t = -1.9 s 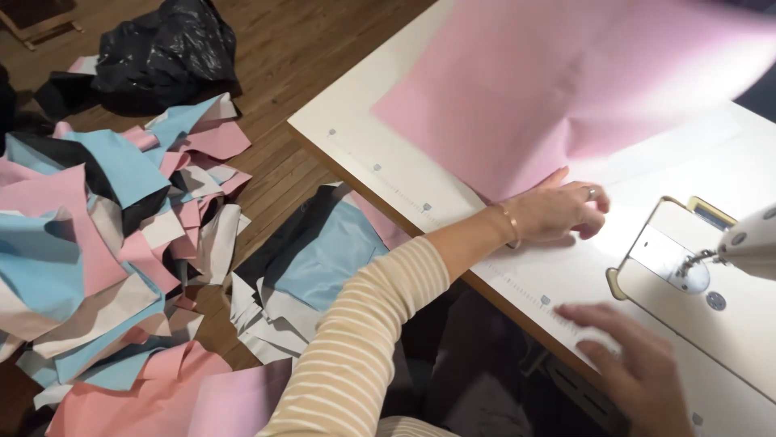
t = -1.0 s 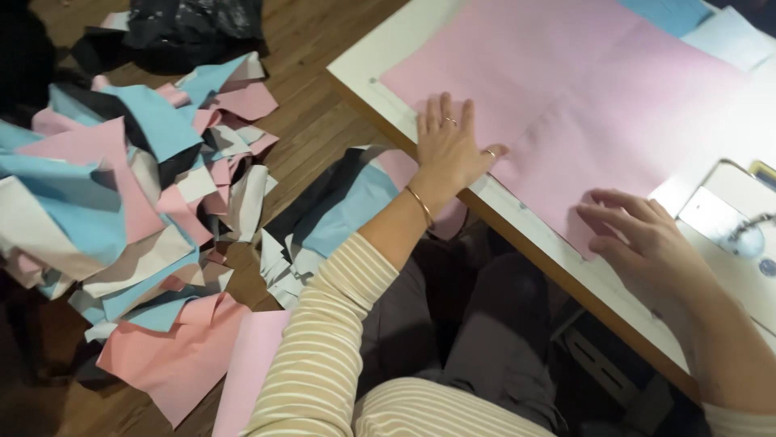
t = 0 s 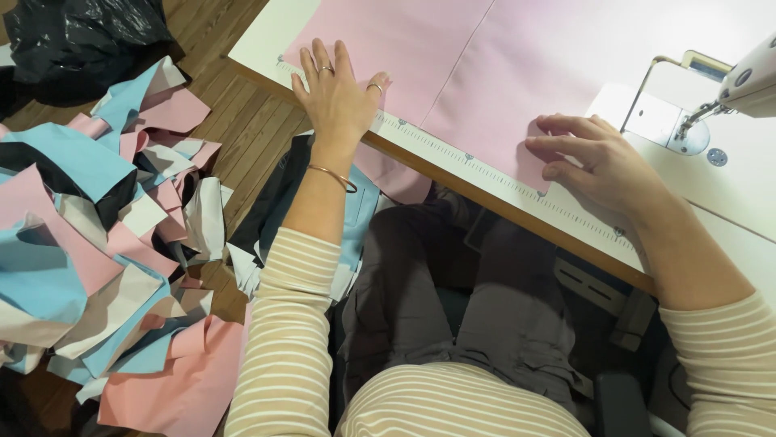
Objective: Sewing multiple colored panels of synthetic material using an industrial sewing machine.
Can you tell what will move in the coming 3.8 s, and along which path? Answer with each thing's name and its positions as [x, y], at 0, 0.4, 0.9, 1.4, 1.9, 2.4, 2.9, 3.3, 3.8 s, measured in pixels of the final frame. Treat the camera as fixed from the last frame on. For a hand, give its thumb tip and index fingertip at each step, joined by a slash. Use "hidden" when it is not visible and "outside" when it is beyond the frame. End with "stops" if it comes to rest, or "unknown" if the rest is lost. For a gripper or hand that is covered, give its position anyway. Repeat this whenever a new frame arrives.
pink seamed fabric panel: [473, 42] [477, 26] [422, 35] [461, 36] [471, 65] [470, 59] [457, 66] [202, 114] [238, 158]
left hand: [387, 77]/[336, 42] [426, 99]/[389, 70] [320, 49]/outside [393, 98]/[374, 49] [405, 86]/[389, 44] [401, 77]/[389, 39] [417, 174]/[439, 123] [148, 191]/[150, 183] [292, 143]/[293, 137]
right hand: [540, 173]/[525, 147] [538, 163]/[538, 128] [567, 160]/[566, 123] [542, 191]/[533, 179] [562, 161]/[547, 148] [554, 170]/[535, 158] [565, 171]/[549, 152] [548, 189]/[544, 160] [508, 130]/[508, 86]

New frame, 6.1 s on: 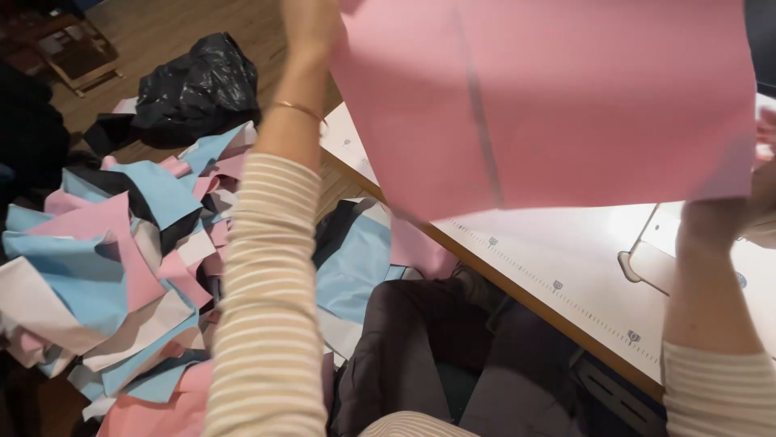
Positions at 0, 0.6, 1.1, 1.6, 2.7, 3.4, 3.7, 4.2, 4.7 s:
pink seamed fabric panel: [540, 103] [461, 156] [503, 142] [491, 153] [486, 152] [463, 123] [414, 128] [475, 142] [486, 144]
right hand: [717, 149]/[721, 125] [496, 248]/[497, 206] [558, 249]/[551, 221] [539, 272]/[539, 219] [559, 254]/[543, 231] [635, 105]/[619, 81] [504, 239]/[491, 211] [524, 256]/[523, 238] [537, 241]/[533, 221]

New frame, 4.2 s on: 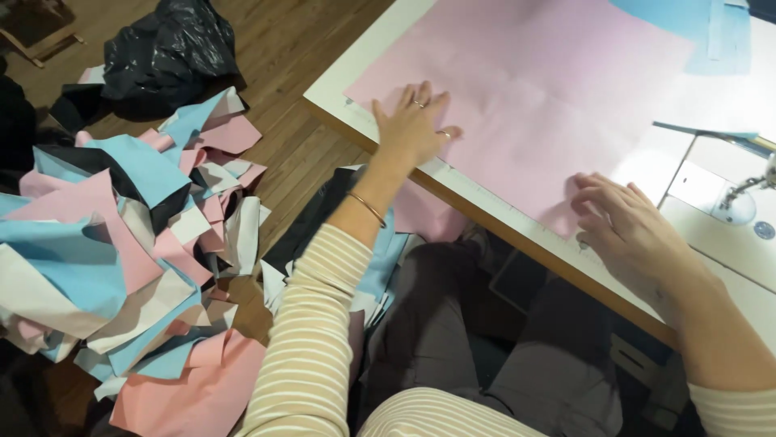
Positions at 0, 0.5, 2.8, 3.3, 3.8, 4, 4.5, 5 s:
pink seamed fabric panel: [521, 97] [533, 100] [507, 86] [453, 70] [341, 17] outside [555, 81] [529, 97]
blue, white and black sewn panel: [691, 30] [691, 30] [691, 30] [691, 30] [544, 94] [536, 102] [590, 199] outside
left hand: [464, 131]/[448, 91] [471, 129]/[451, 91] [496, 203]/[516, 167] [396, 174]/[419, 165] unknown
right hand: [574, 221]/[571, 203] [586, 205]/[581, 184] unknown

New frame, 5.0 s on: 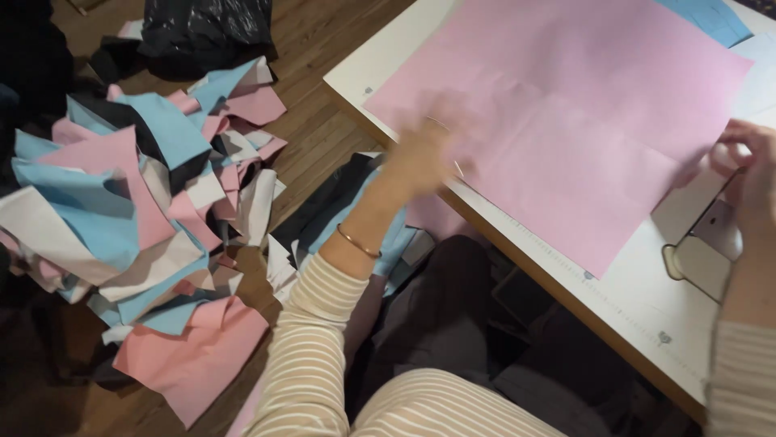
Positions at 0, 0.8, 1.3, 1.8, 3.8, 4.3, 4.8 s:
pink seamed fabric panel: [564, 115] [546, 118] [553, 114] [557, 107] hidden [109, 26] [372, 103]
blue, white and black sewn panel: [709, 21] hidden hidden hidden [588, 158] [567, 163] [576, 212]
left hand: [481, 184]/[481, 132] [473, 127]/[450, 80] [464, 126]/[440, 78] [464, 129]/[441, 81] unknown
right hand: [737, 141]/[714, 128] [670, 164]/[680, 170] [660, 162]/[672, 175] [664, 160]/[674, 173] [566, 101]/[560, 84] [528, 87]/[538, 81] [465, 164]/[469, 152]

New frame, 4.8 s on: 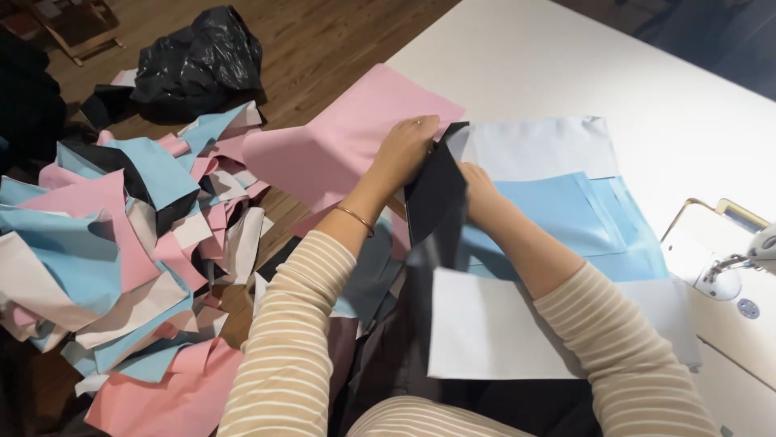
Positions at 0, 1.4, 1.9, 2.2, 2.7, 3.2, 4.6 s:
pink seamed fabric panel: [346, 140] [331, 143] [315, 142] [394, 136] [613, 120] [611, 153] [590, 64]
blue, white and black sewn panel: [546, 231] [535, 195] [564, 204] [562, 177] [577, 219] [467, 227] [569, 174]
left hand: [432, 138]/[433, 130] [416, 102]/[416, 100] [376, 52]/[369, 37] unknown
right hand: [437, 191]/[440, 180] [475, 252]/[474, 244] [532, 272]/[518, 266] [499, 230]/[492, 228] [506, 201]/[499, 197] [489, 206]/[488, 188] [482, 137]/[494, 123]

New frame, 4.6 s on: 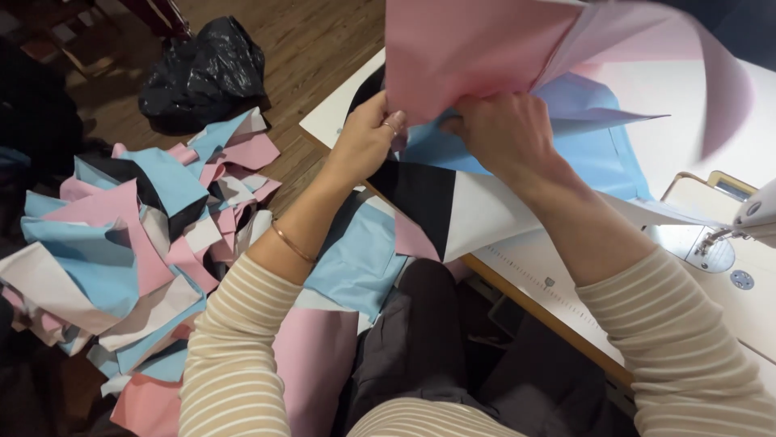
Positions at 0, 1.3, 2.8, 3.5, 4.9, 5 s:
pink seamed fabric panel: [546, 49] [534, 179] [485, 30] [495, 153] [450, 118] [402, 100]
blue, white and black sewn panel: [533, 158] [415, 266] [484, 170] [470, 241] [451, 179] [397, 172]
left hand: [403, 114]/[411, 111] [400, 108]/[405, 109] [469, 1]/outside [468, 182]/[505, 117] [344, 127]/[366, 114] [320, 102]/[343, 87]
right hand: [446, 125]/[458, 112] [467, 225]/[451, 211] [466, 209]/[464, 199] [465, 177]/[453, 168] [495, 140]/[518, 107] [488, 136]/[510, 98]

